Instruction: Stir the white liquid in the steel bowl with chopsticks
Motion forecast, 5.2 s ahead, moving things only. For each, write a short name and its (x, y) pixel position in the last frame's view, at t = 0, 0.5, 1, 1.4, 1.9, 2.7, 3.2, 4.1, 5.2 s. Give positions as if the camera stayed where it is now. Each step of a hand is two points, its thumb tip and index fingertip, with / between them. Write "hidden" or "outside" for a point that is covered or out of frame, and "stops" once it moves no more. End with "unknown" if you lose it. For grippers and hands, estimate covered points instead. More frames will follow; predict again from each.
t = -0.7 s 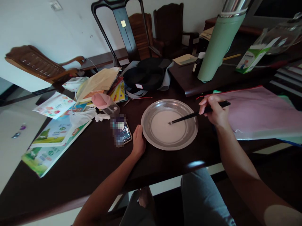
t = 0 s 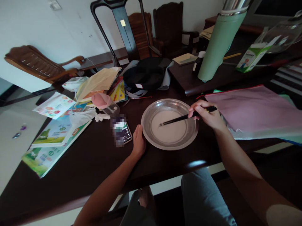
pair of black chopsticks: (188, 116) (192, 115) (195, 111) (195, 112) (198, 109) (190, 113) (193, 112) (196, 111) (190, 118)
right hand: (194, 106)/(190, 111) (200, 102)/(194, 107) (202, 101)/(205, 99) (201, 102)/(201, 104) (210, 94)/(205, 99) (199, 102)/(198, 111) (202, 98)/(200, 108) (204, 97)/(200, 106) (198, 104)/(193, 112)

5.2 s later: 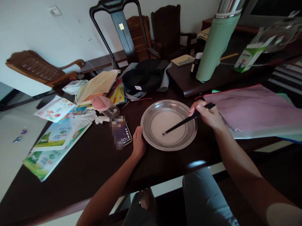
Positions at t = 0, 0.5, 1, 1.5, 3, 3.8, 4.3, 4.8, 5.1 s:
pair of black chopsticks: (189, 119) (187, 115) (191, 112) (193, 111) (197, 111) (190, 113) (194, 112) (198, 114) (193, 112)
right hand: (196, 104)/(192, 112) (193, 106)/(190, 112) (198, 101)/(192, 109) (201, 99)/(194, 107) (205, 97)/(198, 104) (197, 103)/(192, 109) (201, 99)/(194, 106) (206, 97)/(197, 105) (200, 99)/(193, 107)

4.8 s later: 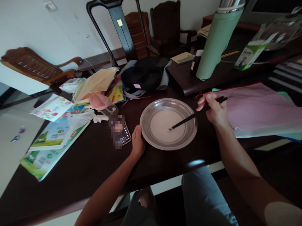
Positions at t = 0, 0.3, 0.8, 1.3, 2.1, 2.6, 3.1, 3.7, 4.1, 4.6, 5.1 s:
pair of black chopsticks: (198, 113) (193, 111) (198, 112) (198, 114) (199, 112) (196, 115) (188, 115) (198, 111) (196, 111) (194, 114) (188, 116)
right hand: (206, 95)/(196, 103) (200, 98)/(193, 105) (205, 96)/(196, 104) (205, 96)/(196, 104) (209, 94)/(198, 101) (202, 96)/(195, 104) (195, 101)/(191, 107) (206, 94)/(197, 102) (205, 95)/(196, 102) (202, 97)/(194, 104) (196, 101)/(190, 108)

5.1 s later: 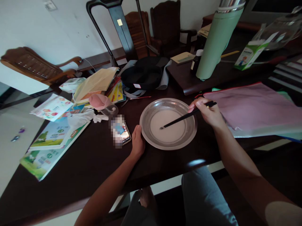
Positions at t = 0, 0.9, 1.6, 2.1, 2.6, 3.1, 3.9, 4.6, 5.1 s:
pair of black chopsticks: (188, 116) (188, 113) (195, 115) (190, 116) (189, 116) (189, 113) (188, 116) (196, 113) (194, 115)
right hand: (196, 101)/(190, 107) (194, 101)/(190, 108) (202, 97)/(194, 105) (196, 101)/(191, 108) (195, 103)/(190, 108) (195, 101)/(191, 106) (195, 102)/(189, 108) (204, 96)/(195, 103) (200, 97)/(194, 104)

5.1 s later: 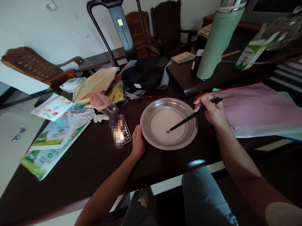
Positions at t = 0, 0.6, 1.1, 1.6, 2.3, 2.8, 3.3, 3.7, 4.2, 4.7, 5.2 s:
pair of black chopsticks: (195, 115) (188, 114) (190, 111) (194, 111) (190, 116) (189, 114) (193, 111) (191, 111) (195, 111) (195, 109) (196, 108)
right hand: (201, 97)/(195, 104) (195, 102)/(190, 107) (197, 100)/(191, 106) (202, 97)/(194, 104) (197, 101)/(191, 107) (196, 100)/(191, 106) (200, 97)/(194, 105) (198, 99)/(193, 106) (203, 95)/(196, 103) (204, 95)/(196, 102) (205, 94)/(198, 101)

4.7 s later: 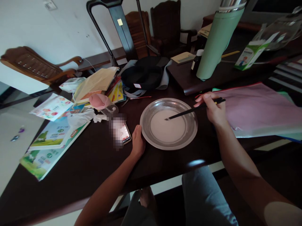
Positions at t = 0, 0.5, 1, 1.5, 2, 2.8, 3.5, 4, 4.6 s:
pair of black chopsticks: (195, 109) (196, 108) (198, 110) (200, 112) (196, 115) (198, 114) (196, 110) (199, 111) (190, 114)
right hand: (204, 95)/(196, 102) (205, 94)/(198, 101) (208, 93)/(198, 102) (208, 93)/(198, 102) (203, 96)/(196, 104) (205, 96)/(196, 103) (205, 95)/(197, 101) (208, 93)/(198, 101) (197, 100)/(191, 105)

